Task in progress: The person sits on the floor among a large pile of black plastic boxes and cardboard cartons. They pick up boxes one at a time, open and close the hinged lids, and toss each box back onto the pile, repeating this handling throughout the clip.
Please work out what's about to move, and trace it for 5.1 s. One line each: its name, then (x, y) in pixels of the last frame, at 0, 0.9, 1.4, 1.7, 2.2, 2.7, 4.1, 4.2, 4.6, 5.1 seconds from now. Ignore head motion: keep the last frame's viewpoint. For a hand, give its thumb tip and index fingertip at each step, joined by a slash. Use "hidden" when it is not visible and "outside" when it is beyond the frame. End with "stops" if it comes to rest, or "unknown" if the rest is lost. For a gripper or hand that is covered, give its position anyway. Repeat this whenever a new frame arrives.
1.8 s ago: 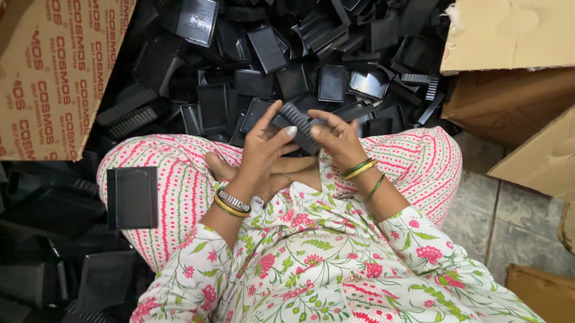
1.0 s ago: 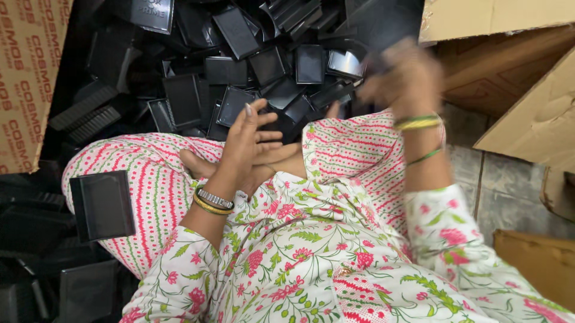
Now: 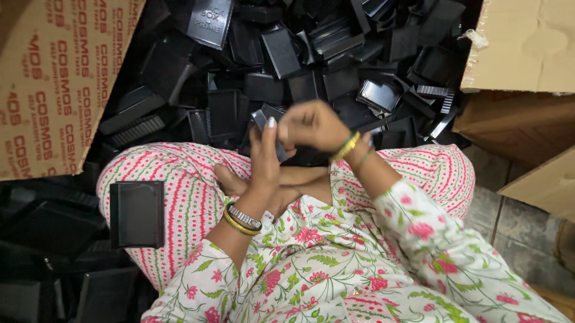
black plastic box with ribbed edge: (269, 128) (284, 133) (298, 126) (300, 135) (444, 80) hidden hidden hidden hidden hidden
black plastic box with ribbed edge: hidden hidden hidden hidden hidden (350, 115) (302, 134) (301, 130) (299, 133) (365, 97)
left hand: (270, 123)/(270, 117) (270, 123)/(268, 105) (293, 130)/(279, 102) (300, 141)/(285, 108) (278, 129)/(280, 118) (303, 149)/(304, 147) (301, 140)/(287, 108) (297, 137)/(282, 106) (297, 136)/(288, 109) (286, 129)/(290, 117)
right hand: (287, 131)/(283, 121) (302, 152)/(297, 126) (321, 142)/(311, 117) (304, 161)/(306, 127) (483, 79)/(471, 80) (359, 123)/(364, 112) (315, 142)/(309, 125) (316, 139)/(313, 124) (305, 157)/(304, 129) (385, 115)/(382, 109)

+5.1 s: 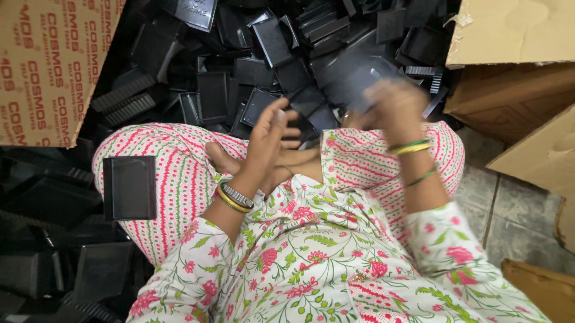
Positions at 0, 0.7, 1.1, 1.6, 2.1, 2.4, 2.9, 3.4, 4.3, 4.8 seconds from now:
black plastic box: hidden hidden hidden (255, 108) (236, 104) (269, 107) (298, 125) hidden hidden hidden
ribbed black plastic box part: hidden hidden hidden hidden (279, 118) (306, 92) hidden hidden hidden hidden
left hand: (280, 114)/(284, 103) (236, 92)/(209, 92) (263, 94)/(259, 90) (262, 104)/(265, 95) (202, 92)/(209, 80) (258, 97)/(252, 77) (280, 111)/(285, 102) (256, 92)/(271, 92) (294, 126)/(286, 118) (252, 99)/(266, 98)
right hand: (379, 96)/(375, 90) (289, 159)/(256, 144) (337, 99)/(338, 88) (283, 119)/(280, 117) (291, 136)/(287, 110) (307, 110)/(307, 94) (299, 148)/(298, 121) (472, 46)/(444, 37) (318, 122)/(320, 118) (303, 105)/(309, 91)

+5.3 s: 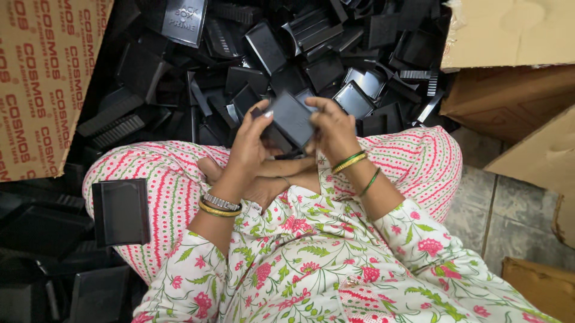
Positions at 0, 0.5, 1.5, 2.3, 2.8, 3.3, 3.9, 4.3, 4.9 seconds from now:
flat black plastic box: hidden hidden (301, 107) (301, 107) (307, 97) (297, 95) hidden hidden hidden
black plastic box with ribbed edge: hidden hidden hidden hidden hidden (275, 134) (243, 120) (283, 120) (284, 125)
left hand: (266, 116)/(269, 104) (278, 120)/(271, 101) (247, 105)/(257, 101) (270, 115)/(276, 117) (289, 133)/(288, 130) (287, 126)/(278, 120) (204, 109)/(222, 91) (276, 122)/(262, 98) (277, 123)/(274, 104)
right hand: (316, 116)/(310, 106) (304, 130)/(296, 117) (490, 42)/(460, 40) (317, 115)/(315, 111) (321, 108)/(313, 90) (304, 88)/(305, 82) (277, 114)/(275, 97) (299, 139)/(298, 122) (305, 134)/(293, 117)

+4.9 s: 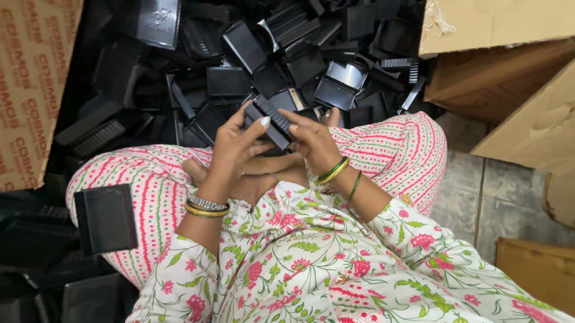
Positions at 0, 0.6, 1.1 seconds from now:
black plastic box with ribbed edge: (270, 122) (271, 125) (294, 134)
left hand: (262, 121)/(258, 103) (269, 130)/(260, 103) (269, 125)/(275, 118)
right hand: (291, 130)/(278, 114) (278, 153)/(279, 117) (301, 138)/(296, 131)

